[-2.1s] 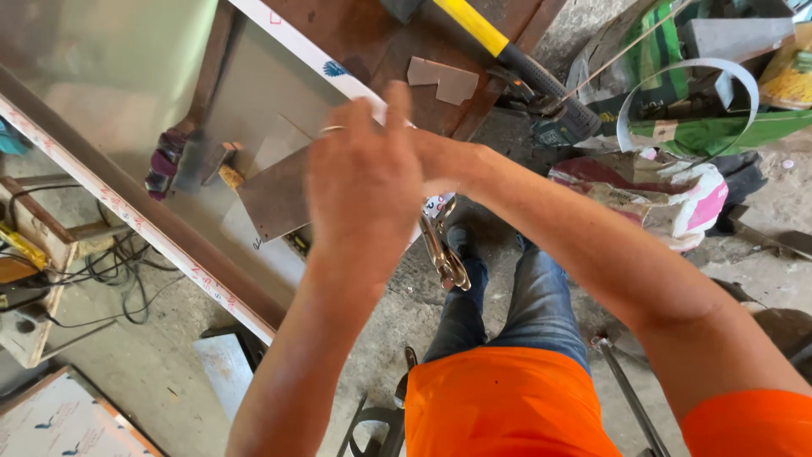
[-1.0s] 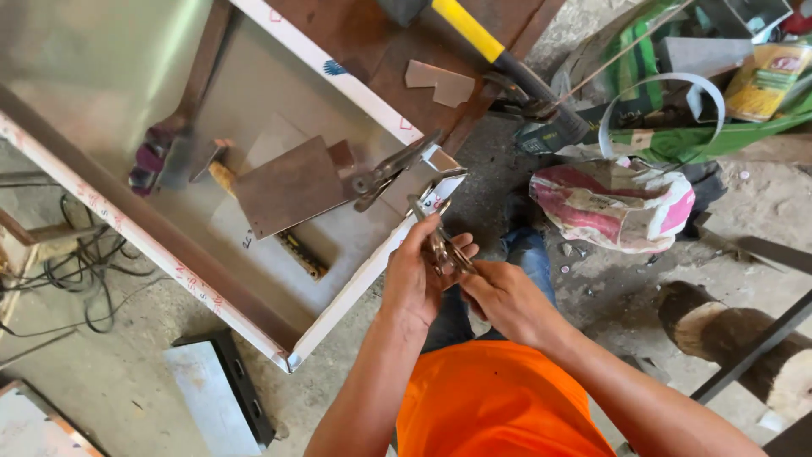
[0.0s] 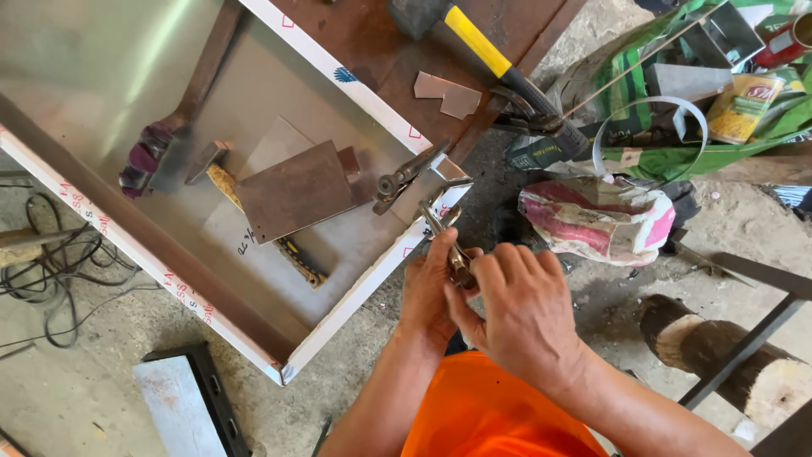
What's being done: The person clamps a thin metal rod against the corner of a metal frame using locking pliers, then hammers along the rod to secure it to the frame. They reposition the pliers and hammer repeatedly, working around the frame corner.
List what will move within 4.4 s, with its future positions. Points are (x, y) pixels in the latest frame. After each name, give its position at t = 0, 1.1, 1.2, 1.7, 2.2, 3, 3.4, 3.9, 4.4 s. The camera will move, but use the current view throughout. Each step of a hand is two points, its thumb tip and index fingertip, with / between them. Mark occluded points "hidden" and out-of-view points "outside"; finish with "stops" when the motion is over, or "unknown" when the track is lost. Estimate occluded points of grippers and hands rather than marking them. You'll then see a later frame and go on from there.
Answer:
silver locking pliers: (450, 246) (448, 242) (448, 242) (442, 241) (437, 236) (434, 243) (482, 179) stops
left hand: (445, 232)/(464, 247) (442, 230)/(464, 247) (441, 230)/(463, 247) (432, 226)/(439, 237) (427, 223)/(439, 231) (423, 226)/(432, 233) (492, 311)/(490, 307) (476, 233)/(475, 185) (447, 218)/(445, 165)
right hand: (454, 276)/(479, 274) (447, 274)/(476, 281) (444, 274)/(475, 285) (430, 279)/(469, 283) (428, 272)/(457, 277) (473, 285)/(492, 269) (496, 269)/(508, 264) (488, 272)/(501, 265) (483, 262)/(496, 256)

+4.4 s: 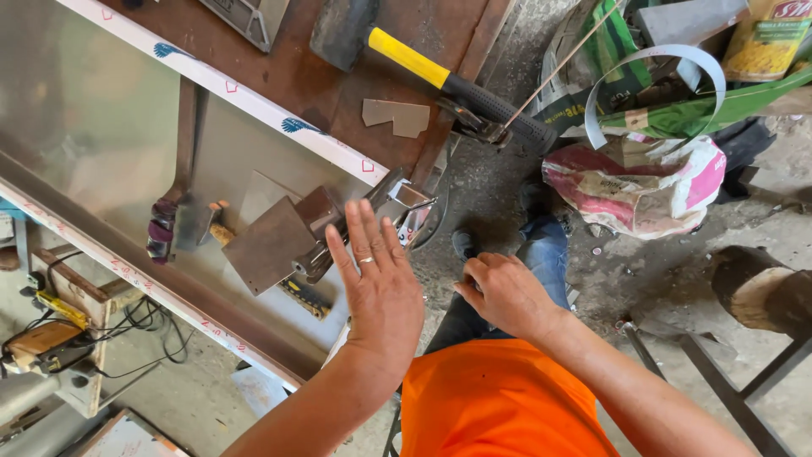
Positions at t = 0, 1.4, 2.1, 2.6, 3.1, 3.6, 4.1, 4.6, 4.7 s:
dark locking pliers: (343, 228) (388, 204) (388, 213) (387, 216) (374, 229) (378, 229) stops
silver locking pliers: (409, 217) (409, 217) (409, 217) (424, 245) (427, 214) (395, 283) (387, 276) stops
left hand: (393, 267)/(382, 214) (391, 259)/(385, 220) (396, 269)/(380, 256) (398, 273)/(378, 249) (421, 269)/(415, 251) (433, 320)/(362, 278) (419, 294)/(361, 258) stops
right hand: (457, 288)/(472, 280) (430, 263)/(442, 261) (438, 231)/(447, 231) (415, 272)/(418, 233) (397, 280)/(380, 231) (396, 286)/(373, 230) (398, 295)/(369, 236) (394, 284)/(369, 238) (392, 279)/(369, 239)

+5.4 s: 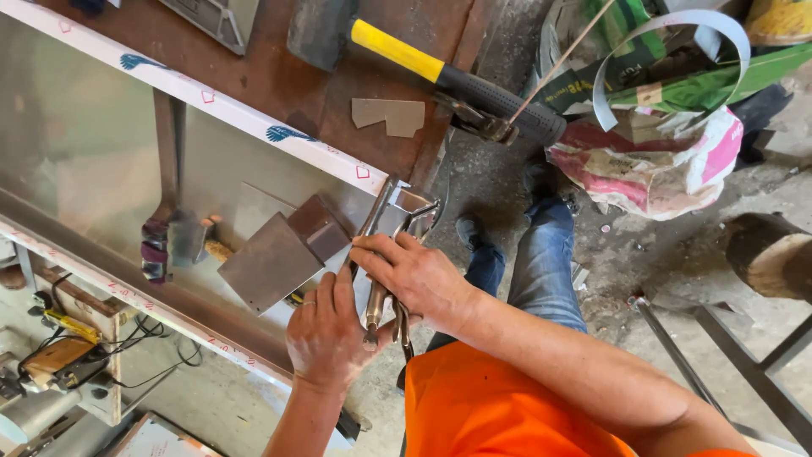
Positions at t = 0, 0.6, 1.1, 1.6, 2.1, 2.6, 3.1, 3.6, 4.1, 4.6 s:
dark locking pliers: (368, 231) (377, 237) (344, 246) (255, 302) (382, 244) (378, 230) (371, 236) (323, 290) (363, 212) (292, 166)
silver locking pliers: (387, 286) (398, 284) (419, 289) (424, 285) stops
left hand: (407, 310)/(341, 262) (375, 282)/(353, 254) (345, 287)/(329, 304) (266, 352)/(285, 353) (361, 318)/(382, 325) (347, 286)/(373, 296) (348, 308)/(363, 311) (300, 361)/(299, 370) (280, 305)/(291, 325) (313, 229)/(318, 249)
right hand: (392, 304)/(353, 247) (393, 284)/(368, 252) (413, 285)/(391, 250) (299, 416)/(281, 343) (373, 251)/(371, 249) (369, 208)/(371, 211) (360, 222)/(359, 226) (319, 247)/(323, 266) (419, 67)/(355, 151) (324, 223)/(286, 105)

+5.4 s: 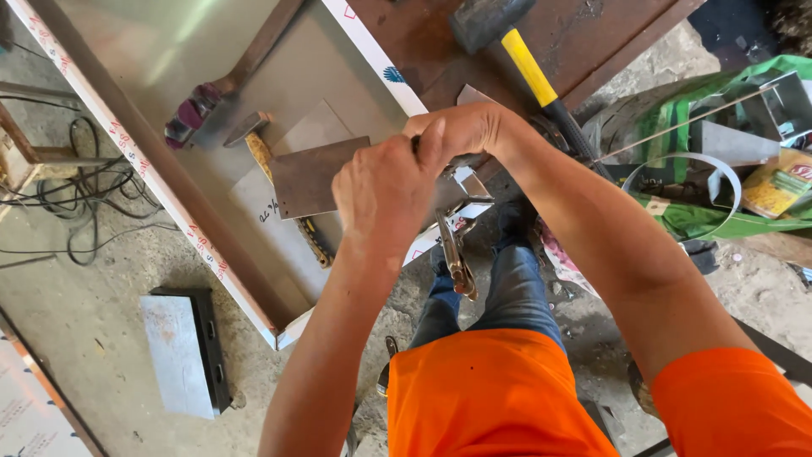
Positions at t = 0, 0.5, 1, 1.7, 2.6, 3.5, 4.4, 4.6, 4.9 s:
dark locking pliers: (416, 143) (413, 181) (411, 187) (444, 168) (465, 166) (452, 174) (467, 183) (467, 183) (478, 180)
welding electrode holder with rod: (558, 137) (558, 137) (558, 137) (558, 137) (558, 137) (641, 323) (641, 369) (624, 378) (625, 383)
left hand: (440, 128)/(407, 167) (422, 187)/(399, 187) (420, 197)/(397, 183) (419, 211)/(415, 170) (494, 239)/(454, 162) (481, 243)/(442, 167) (492, 233)/(458, 181) (489, 230)/(454, 180) (497, 231)/(463, 180)
right hand: (422, 177)/(407, 161) (419, 216)/(417, 206) (418, 219)/(402, 213) (452, 218)/(416, 177) (562, 217)/(560, 215) (588, 319)/(601, 298) (615, 388)/(616, 363) (611, 406)/(602, 374) (617, 413)/(601, 381)

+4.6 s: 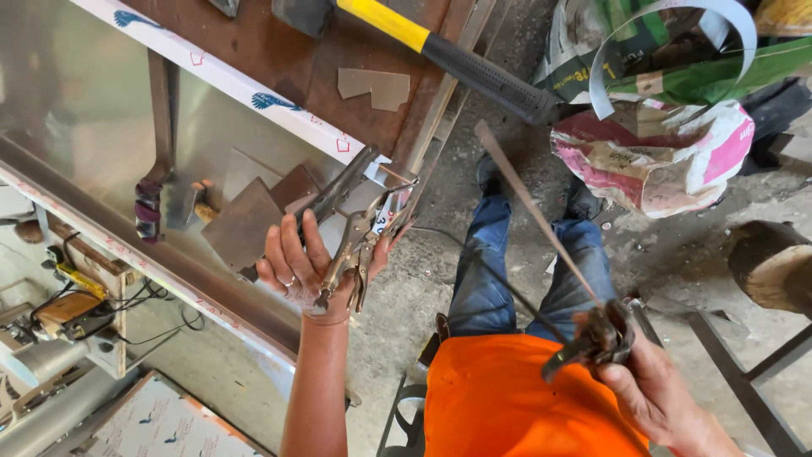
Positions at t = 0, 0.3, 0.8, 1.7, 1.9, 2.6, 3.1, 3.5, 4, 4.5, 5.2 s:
dark locking pliers: (327, 201) (326, 199) (343, 176) (358, 166) (358, 162) (359, 159) (360, 156) stops
welding electrode holder with rod: (601, 340) (610, 346) (611, 314) (590, 331) (574, 337) (538, 221) (453, 154) (559, 277) (552, 331) (543, 335) (542, 337)
left hand: (382, 233)/(304, 211) (382, 236)/(299, 215) (342, 234)/(318, 183) (376, 266)/(329, 168) (375, 262)/(330, 170) (372, 259)/(332, 169) (374, 256)/(335, 178) (371, 256)/(332, 164) stops
right hand: (606, 369)/(595, 329) (617, 375)/(602, 334) (614, 344)/(597, 315) (600, 363)/(587, 318) (587, 367)/(575, 327) (492, 257)/(505, 249) (421, 182)/(437, 167) (544, 312)/(554, 283) (537, 362)/(562, 328) (535, 365)/(553, 328) (534, 366)/(552, 330)

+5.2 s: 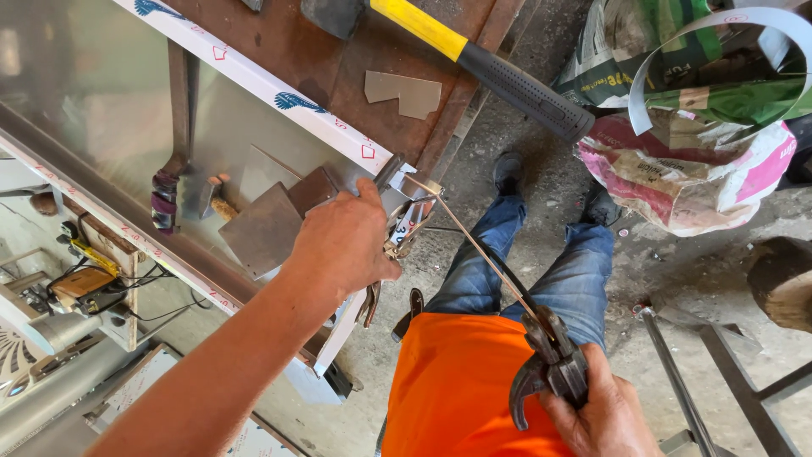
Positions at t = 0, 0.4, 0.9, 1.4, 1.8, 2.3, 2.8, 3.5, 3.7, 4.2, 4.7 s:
dark locking pliers: (386, 173) (386, 173) (386, 173) (385, 174) (386, 175) (386, 173) (369, 193) (355, 196) stops
welding electrode holder with rod: (557, 361) (558, 358) (559, 358) (563, 371) (559, 365) (576, 364) (669, 349) (312, 379) (311, 397) (299, 363) (313, 317)
small hammer with worn yellow handle: (225, 208) (225, 208) (225, 208) (225, 208) (225, 208) (225, 208) (225, 208) (225, 208) (276, 199) (237, 317) (539, 258)
left hand: (389, 277)/(356, 184) (391, 277)/(355, 188) (392, 276)/(356, 186) (389, 274)/(360, 202) (390, 277)/(355, 191) (390, 278)/(354, 184) (390, 268)/(344, 194) (375, 369)/(370, 355) (335, 380)/(343, 381) (324, 348)/(338, 349) (328, 297)/(352, 295)
right hand: (547, 391)/(569, 356) (548, 389)/(568, 353) (549, 390)/(566, 354) (552, 396)/(571, 363) (548, 395)/(562, 355) (565, 396)/(585, 367) (620, 371)/(628, 362) (316, 401)/(307, 372) (336, 245)/(336, 208) (299, 345)/(305, 327) (529, 234)/(531, 261)

